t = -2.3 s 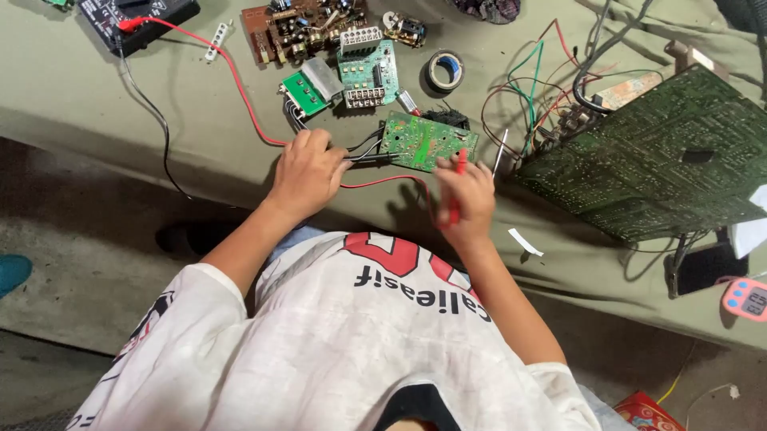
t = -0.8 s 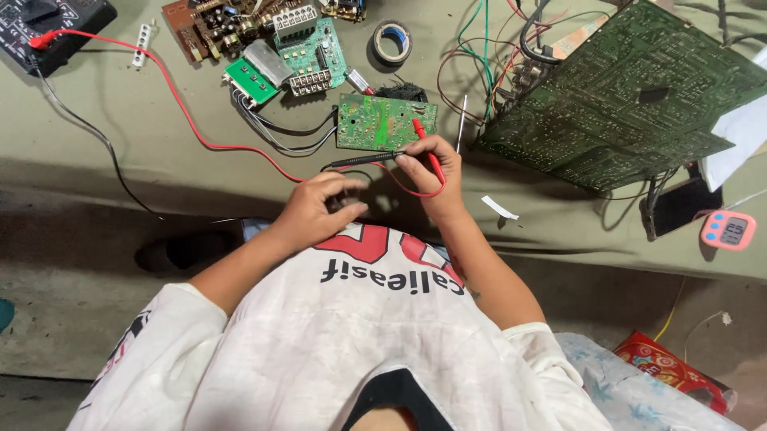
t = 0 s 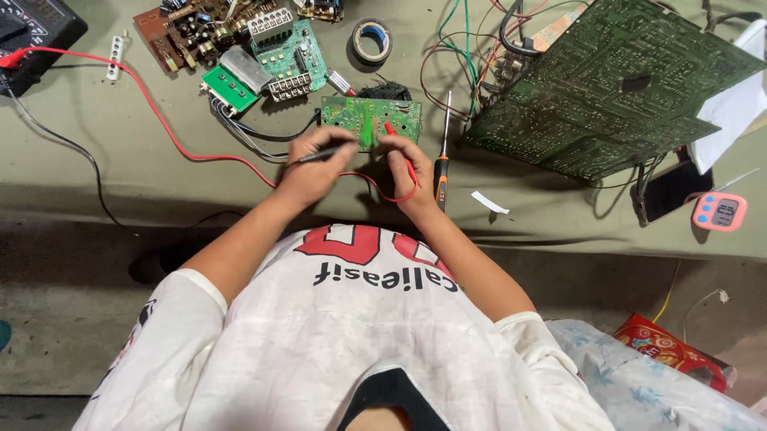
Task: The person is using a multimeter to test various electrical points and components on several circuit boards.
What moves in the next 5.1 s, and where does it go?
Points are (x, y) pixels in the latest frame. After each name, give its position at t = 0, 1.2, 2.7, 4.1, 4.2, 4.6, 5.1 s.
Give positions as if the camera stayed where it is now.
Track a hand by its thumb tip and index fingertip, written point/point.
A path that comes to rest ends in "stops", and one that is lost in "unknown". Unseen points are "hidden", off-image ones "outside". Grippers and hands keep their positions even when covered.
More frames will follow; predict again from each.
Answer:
red multimeter probe: (401, 152) (383, 155) stops
right hand: (390, 151)/(378, 141) (369, 145)/(373, 143) stops

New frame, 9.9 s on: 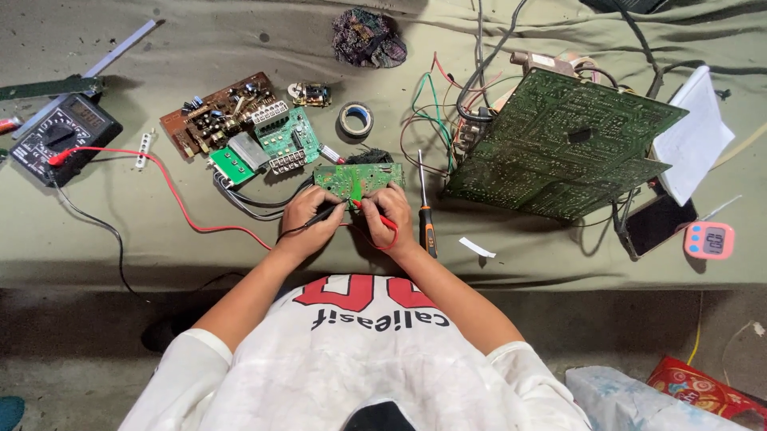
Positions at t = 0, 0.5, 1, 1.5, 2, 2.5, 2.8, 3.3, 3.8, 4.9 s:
red multimeter probe: (378, 215) (391, 207) (388, 208) (389, 210) stops
black multimeter probe: (320, 215) (321, 214) (338, 202) (343, 212) (344, 211) (345, 213) (339, 214) stops
left hand: (341, 206)/(337, 204) (342, 205)/(338, 202) (357, 191)/(355, 189) (363, 199)/(361, 199) (363, 198)/(359, 200) (364, 201)/(360, 201) (362, 204)/(359, 201) stops
right hand: (363, 201)/(368, 209) (379, 199)/(382, 198) (376, 199)/(379, 198) (376, 199)/(381, 199) (377, 200)/(381, 200) (378, 200)/(380, 199) (377, 201)/(379, 200) (379, 200)/(380, 201) stops

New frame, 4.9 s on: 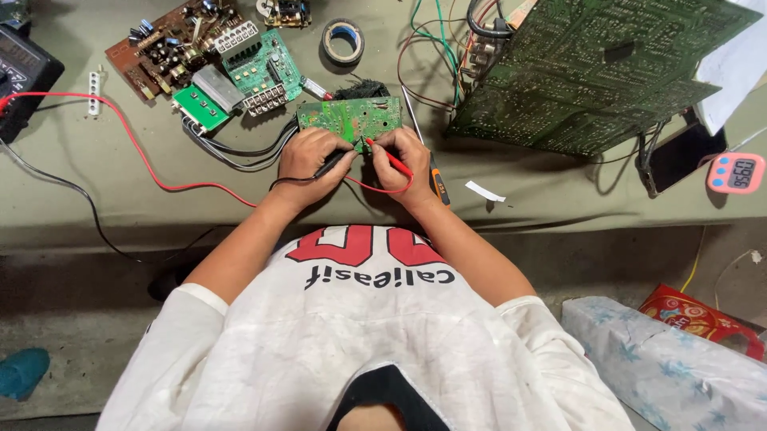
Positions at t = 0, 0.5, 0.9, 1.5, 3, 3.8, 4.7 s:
small green rectangular circuit board: (350, 125) (350, 125) (350, 125) (350, 125) (338, 115) stops

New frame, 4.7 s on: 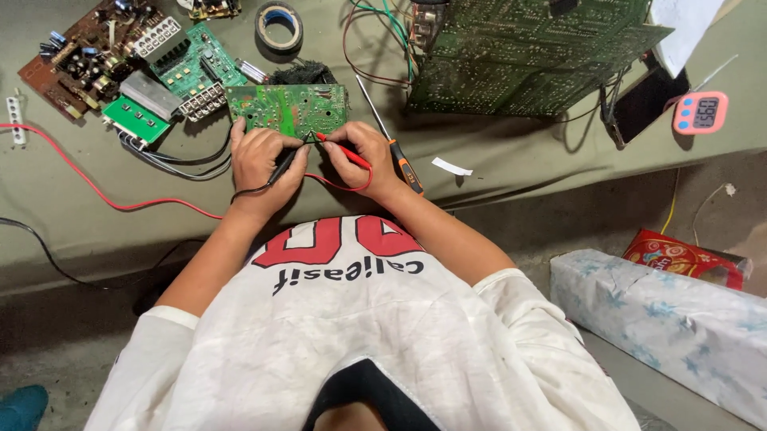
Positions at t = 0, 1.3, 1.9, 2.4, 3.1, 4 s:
right hand: (327, 143)/(328, 141) (327, 145)/(329, 144) (329, 144)/(331, 143) (333, 142)/(333, 141) (337, 138)/(339, 139) (339, 139)/(344, 140)

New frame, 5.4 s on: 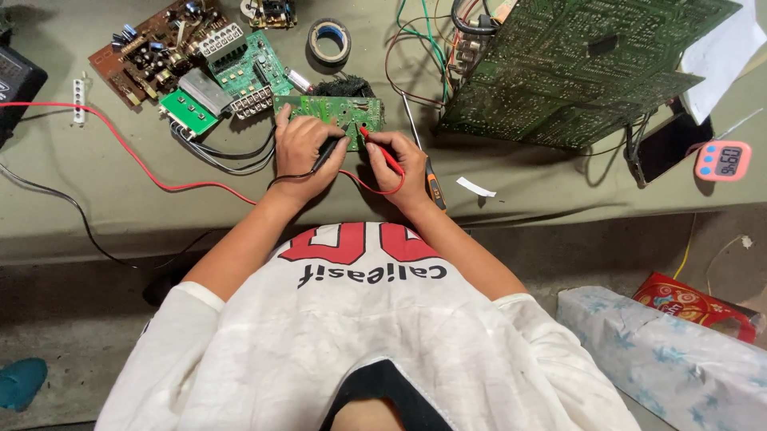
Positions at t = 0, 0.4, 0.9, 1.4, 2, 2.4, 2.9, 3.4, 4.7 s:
red multimeter probe: (382, 151) (383, 154) (386, 156) (388, 156) (387, 156) (383, 155) (394, 162) stops
black multimeter probe: (325, 153) (326, 156) (328, 158) (330, 160) (328, 159) (327, 159) (326, 160) (330, 165) (331, 168)
left hand: (348, 138)/(340, 137) (350, 140)/(343, 140) (349, 143)/(345, 142) (351, 144)/(348, 143) (350, 144)/(346, 144) (348, 144)/(344, 143) (348, 146)/(343, 147) (352, 153)/(346, 152) (351, 155)/(348, 156)
right hand: (370, 144)/(369, 137) (371, 145)/(370, 139) (374, 146)/(373, 142) (376, 145)/(375, 142) (376, 146)/(375, 140) (373, 147)/(370, 141) (380, 149)/(379, 147) (375, 150)/(375, 149) (376, 148)/(381, 150)

